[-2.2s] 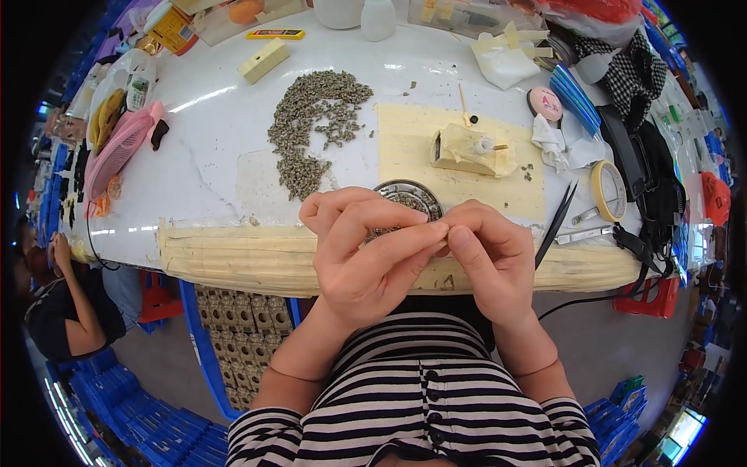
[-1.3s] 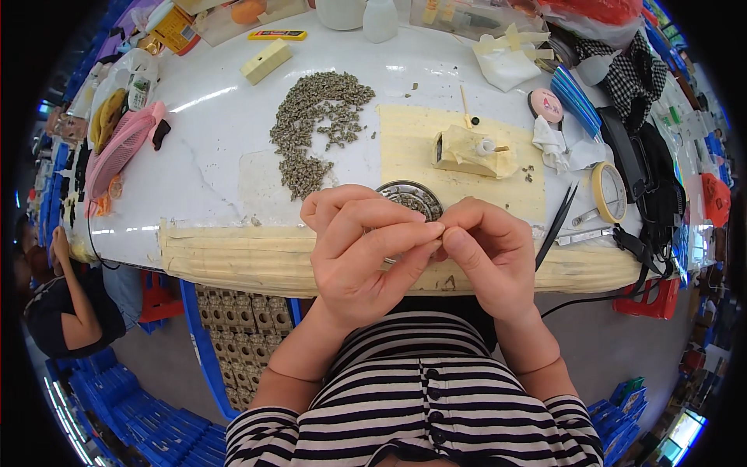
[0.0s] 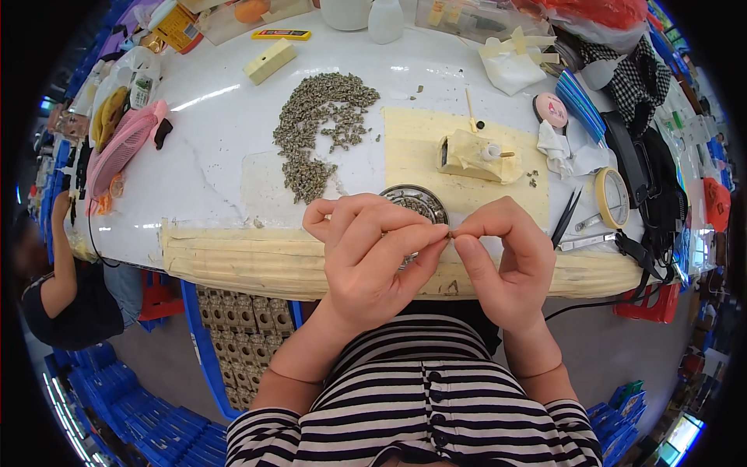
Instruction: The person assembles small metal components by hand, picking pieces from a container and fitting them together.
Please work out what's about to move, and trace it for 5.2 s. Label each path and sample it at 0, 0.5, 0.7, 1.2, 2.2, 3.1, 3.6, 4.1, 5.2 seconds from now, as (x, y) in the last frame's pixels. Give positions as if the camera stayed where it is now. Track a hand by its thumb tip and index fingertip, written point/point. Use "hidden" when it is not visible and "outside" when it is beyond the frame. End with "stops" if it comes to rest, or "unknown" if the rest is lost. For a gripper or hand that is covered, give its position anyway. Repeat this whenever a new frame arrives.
right hand: (454, 240)/(455, 233) (438, 249)/(442, 238) (442, 241)/(455, 230) (449, 231)/(447, 234) (443, 242)/(448, 224) (434, 245)/(440, 219) (448, 232)/(435, 236) (449, 244)/(447, 228) (445, 242)/(453, 233)

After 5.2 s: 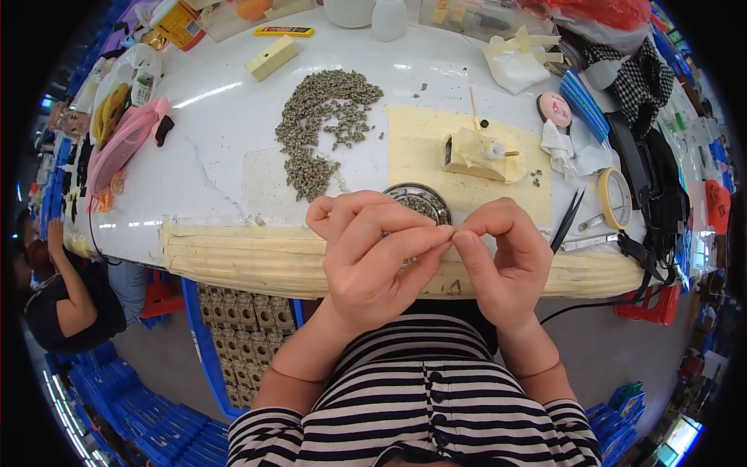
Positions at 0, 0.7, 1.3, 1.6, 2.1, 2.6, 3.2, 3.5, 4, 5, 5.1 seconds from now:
right hand: (448, 241)/(457, 232) (453, 230)/(443, 236) (454, 226)/(460, 227) (447, 236)/(450, 233) (459, 228)/(468, 227) (468, 221)/(474, 218) (448, 238)/(451, 237) (450, 234)/(462, 228) (444, 245)/(448, 235) (446, 242)/(456, 232) (445, 246)/(458, 235)

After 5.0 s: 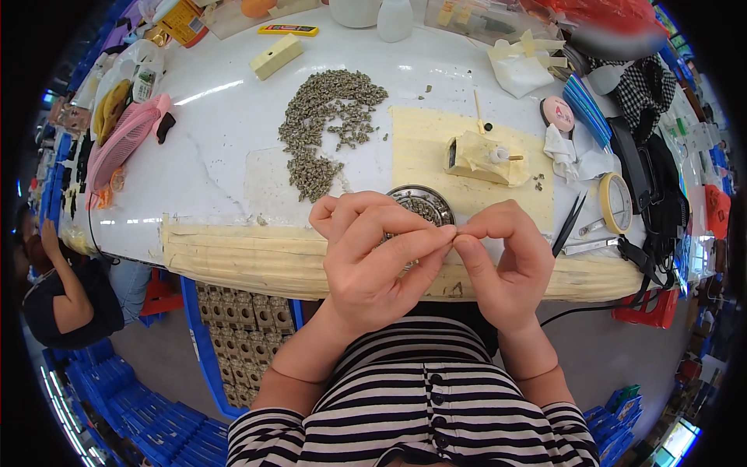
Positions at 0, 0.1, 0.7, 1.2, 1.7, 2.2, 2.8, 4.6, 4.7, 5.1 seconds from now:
needle applicator with tan handle: (516, 158) (516, 158) (516, 158) (516, 158) (516, 158) (513, 157) (499, 217) (486, 215) (486, 215) (540, 187)
tiny grey metal component: (454, 238) (450, 235) (455, 238) (448, 231) (450, 235) (437, 225) stops
left hand: (433, 242)/(444, 232) (430, 239)/(442, 229) (433, 245)/(444, 232) (430, 239)/(440, 229) (433, 246)/(444, 233) (426, 233)/(431, 222) stops
right hand: (449, 245)/(460, 235) (448, 248)/(462, 238) (447, 238)/(449, 238) (444, 239)/(453, 228) (444, 240)/(444, 235) (516, 164)/(528, 151) (500, 212)/(498, 200) (480, 211)/(490, 203) (480, 211)/(490, 203) (543, 177)/(541, 179)

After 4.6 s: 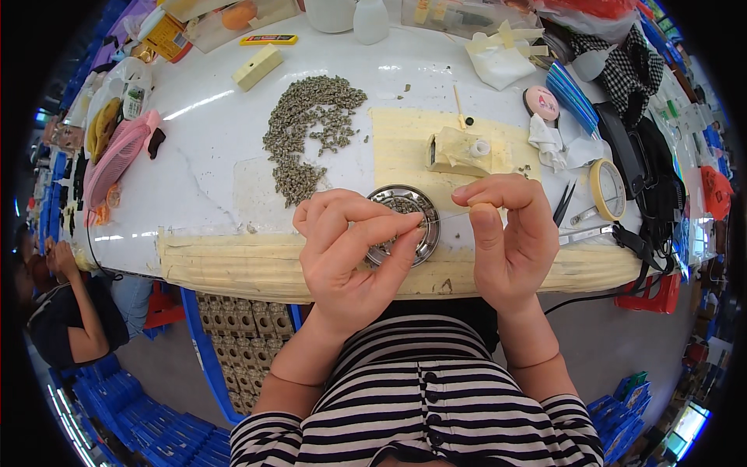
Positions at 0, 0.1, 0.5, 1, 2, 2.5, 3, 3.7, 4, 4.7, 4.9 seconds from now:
needle applicator with tan handle: (466, 210) (466, 210) (520, 178) (495, 143) stops
tiny grey metal component: (421, 223) (422, 223) (422, 224) (425, 232) (436, 235) (432, 231) (423, 227) (420, 229) (434, 234) (435, 234) (431, 229)
right hand: (461, 207)/(472, 198) (461, 206)/(472, 198) (524, 168)/(523, 170) (472, 186)/(480, 175) (432, 241)/(434, 228) (421, 242)/(427, 228) (423, 239)/(429, 223) (416, 246)/(425, 224) (424, 246)/(429, 226) stops

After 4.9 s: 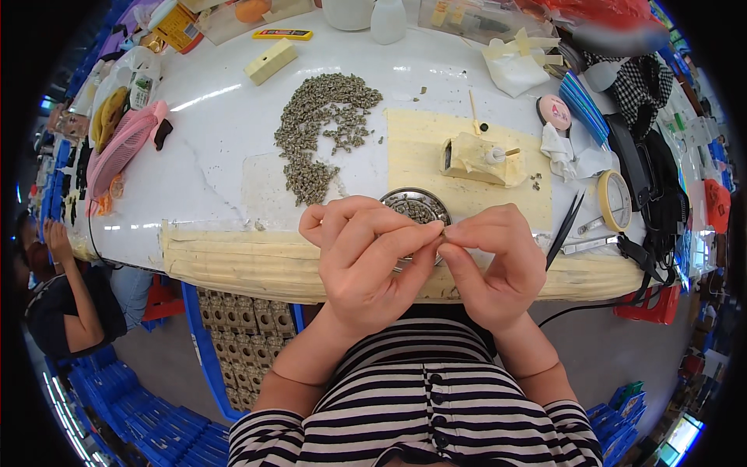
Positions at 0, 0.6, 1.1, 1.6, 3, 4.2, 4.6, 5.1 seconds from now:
right hand: (435, 246)/(447, 229) (436, 246)/(441, 229) (432, 248)/(441, 225) (435, 250)/(446, 229) (433, 253)/(444, 231) (443, 238)/(448, 229) (447, 235)/(444, 236) (435, 249)/(442, 225)

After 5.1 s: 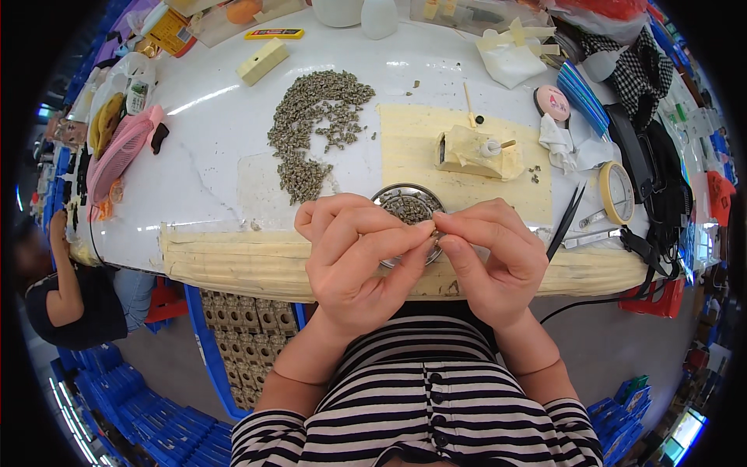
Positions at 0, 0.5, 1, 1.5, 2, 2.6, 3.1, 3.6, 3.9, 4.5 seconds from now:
needle applicator with tan handle: (508, 144) (508, 144) (508, 144) (508, 144) (508, 144) (508, 144) (508, 144) (508, 144) (505, 145) (527, 172)
right hand: (430, 245)/(437, 221) (427, 249)/(440, 231) (427, 250)/(444, 229) (430, 245)/(434, 220) (429, 249)/(439, 229) (434, 244)/(444, 225) (432, 243)/(438, 214) (514, 172)/(524, 154) (509, 150)/(519, 139) (526, 170)/(537, 168)

